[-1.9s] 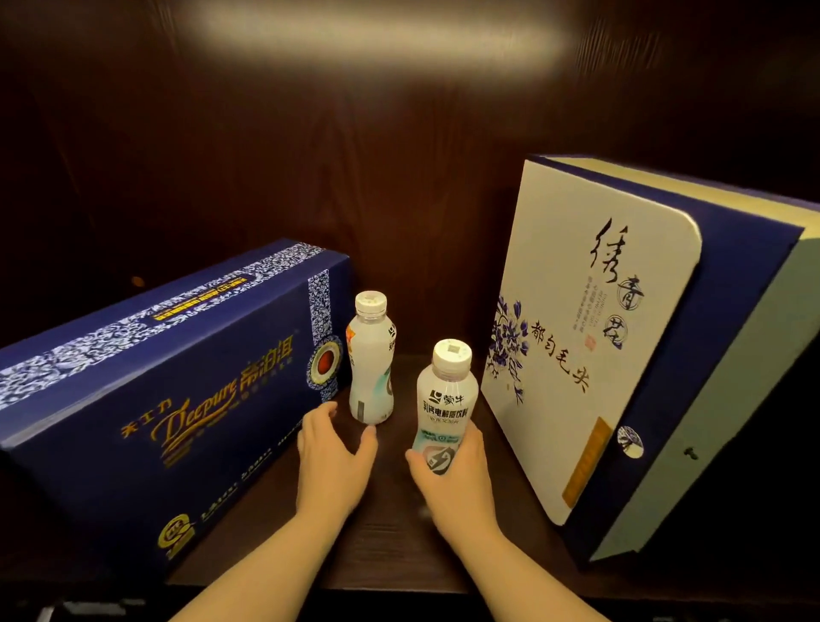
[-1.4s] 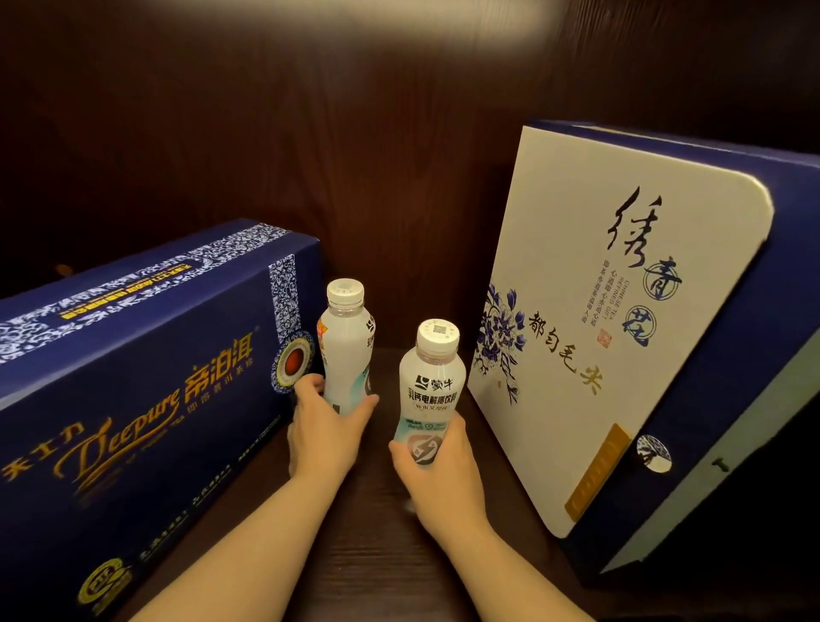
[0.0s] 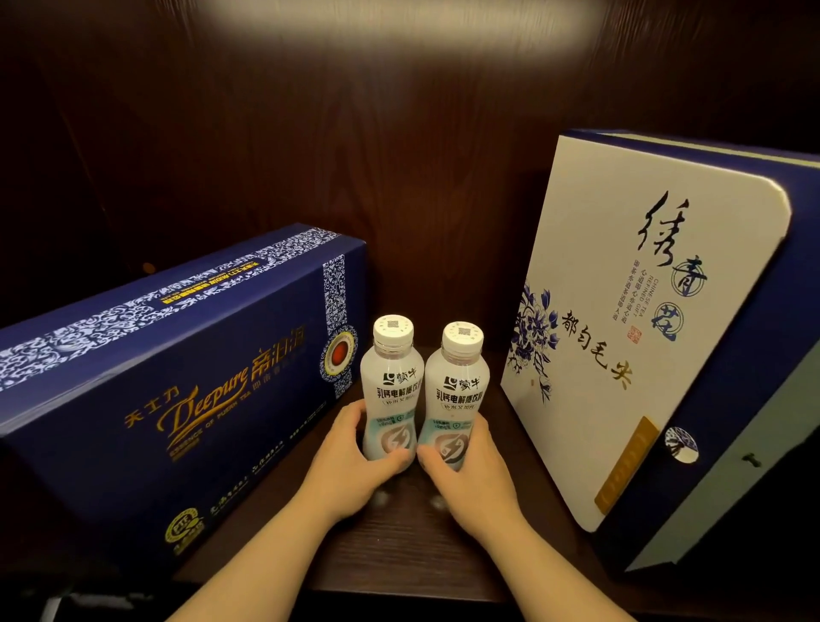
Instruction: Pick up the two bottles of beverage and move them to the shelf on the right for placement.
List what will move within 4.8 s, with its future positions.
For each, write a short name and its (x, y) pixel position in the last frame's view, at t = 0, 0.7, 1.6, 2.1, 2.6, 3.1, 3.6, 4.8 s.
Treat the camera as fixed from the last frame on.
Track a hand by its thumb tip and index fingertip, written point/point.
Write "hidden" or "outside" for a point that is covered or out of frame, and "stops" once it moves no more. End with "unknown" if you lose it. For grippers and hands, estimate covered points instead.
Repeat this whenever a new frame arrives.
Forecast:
white beverage bottle: (391, 392) (387, 392) (388, 180) hidden hidden hidden hidden outside
white beverage bottle: (454, 398) (448, 395) (546, 228) hidden hidden hidden hidden outside
left hand: (411, 453)/(387, 401) (404, 451)/(388, 407) (430, 357)/(405, 277) unknown
right hand: (421, 448)/(448, 407) (420, 454)/(434, 415) (476, 350)/(509, 290) unknown

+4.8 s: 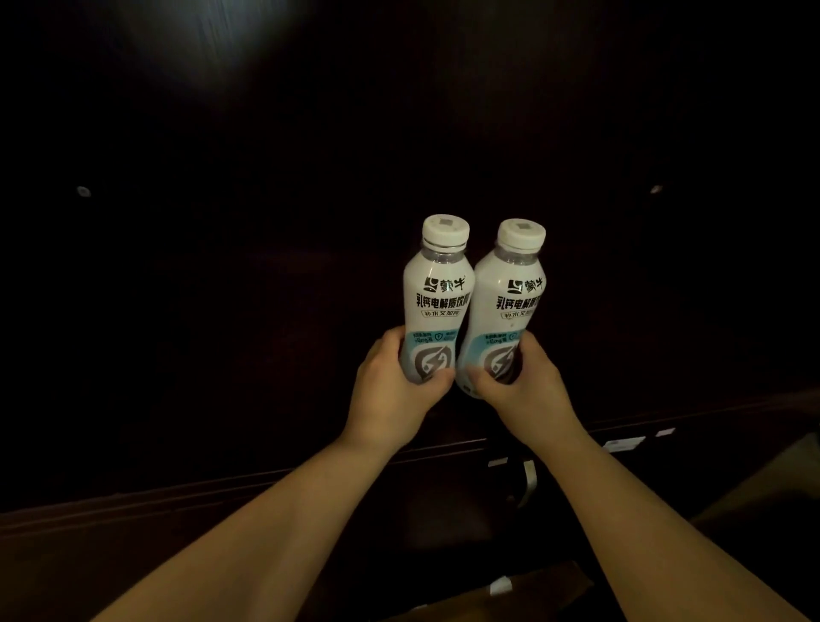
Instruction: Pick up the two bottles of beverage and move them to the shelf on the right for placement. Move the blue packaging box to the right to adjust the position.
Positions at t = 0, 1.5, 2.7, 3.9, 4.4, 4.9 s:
left hand: (452, 372)/(421, 333) (459, 380)/(417, 335) (464, 397)/(396, 328) unknown
right hand: (466, 372)/(487, 337) (462, 379)/(491, 335) (461, 388)/(514, 313) outside outside outside

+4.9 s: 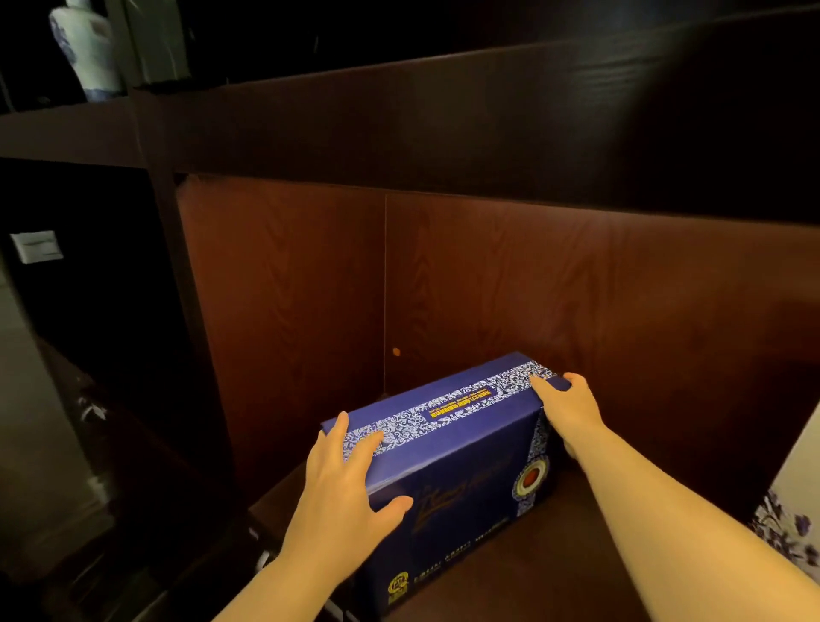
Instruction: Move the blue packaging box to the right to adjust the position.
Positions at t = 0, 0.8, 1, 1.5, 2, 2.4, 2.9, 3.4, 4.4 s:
blue packaging box: (448, 475) (468, 498) (478, 504) (477, 520) (451, 535) (442, 542) (440, 547) (435, 550) (432, 548)
left hand: (413, 493)/(376, 422) (391, 474)/(392, 402) (393, 468)/(397, 397) (384, 463)/(388, 404) (365, 466)/(371, 408) (354, 466)/(363, 409) (349, 456)/(357, 408) (346, 454)/(355, 408) (333, 448)/(347, 407)
right hand: (532, 374)/(562, 373) (611, 444)/(626, 461) (624, 466)/(639, 484) (636, 513)/(664, 534) (618, 533)/(648, 561) (609, 547)/(635, 570) (623, 561)/(647, 568) (616, 563)/(647, 571) (614, 560)/(641, 568)

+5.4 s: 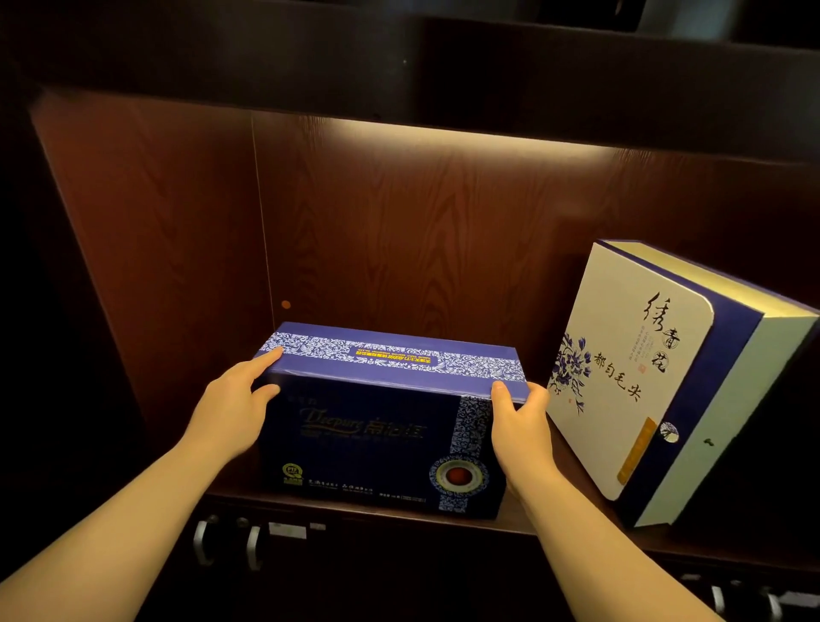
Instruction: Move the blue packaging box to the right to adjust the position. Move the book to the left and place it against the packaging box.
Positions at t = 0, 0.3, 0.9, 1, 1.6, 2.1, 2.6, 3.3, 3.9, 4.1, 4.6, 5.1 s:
white and blue book-shaped box: (653, 378) (653, 378) (653, 378) (653, 378) (642, 375) (644, 377) (638, 381) (642, 390) (651, 403) (652, 407) stops
left hand: (272, 383)/(273, 345) (293, 390)/(277, 355) (514, 312)/(511, 296) (560, 286)/(545, 272) (580, 232)/(587, 258) (570, 240)/(569, 258) (563, 256)/(580, 274) (552, 277)/(569, 293) (551, 285)/(577, 309) (552, 289)/(580, 313) (554, 292)/(581, 319) (553, 293)/(572, 314)
right hand: (499, 381)/(512, 383) (502, 381)/(514, 382) (699, 415)/(802, 405) (692, 405)/(816, 391) (673, 405)/(782, 386) (720, 387)/(776, 367) (738, 378)/(740, 368) (732, 375)/(727, 361) (741, 386)/(744, 371) stops

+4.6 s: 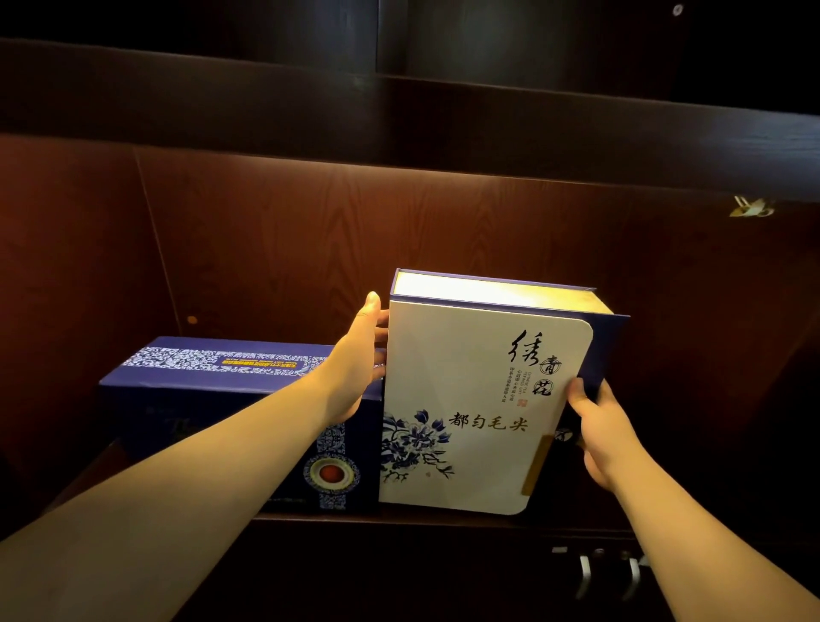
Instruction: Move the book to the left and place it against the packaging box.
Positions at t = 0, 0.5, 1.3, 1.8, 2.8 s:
left hand: (375, 294)/(410, 318) (374, 295)/(406, 313) (379, 302)/(408, 311) (382, 303)/(403, 310) (347, 354)/(367, 371)
right hand: (567, 377)/(563, 365) (564, 373)/(562, 362) (568, 367)/(555, 356) (569, 368)/(560, 353) (565, 379)/(582, 378)

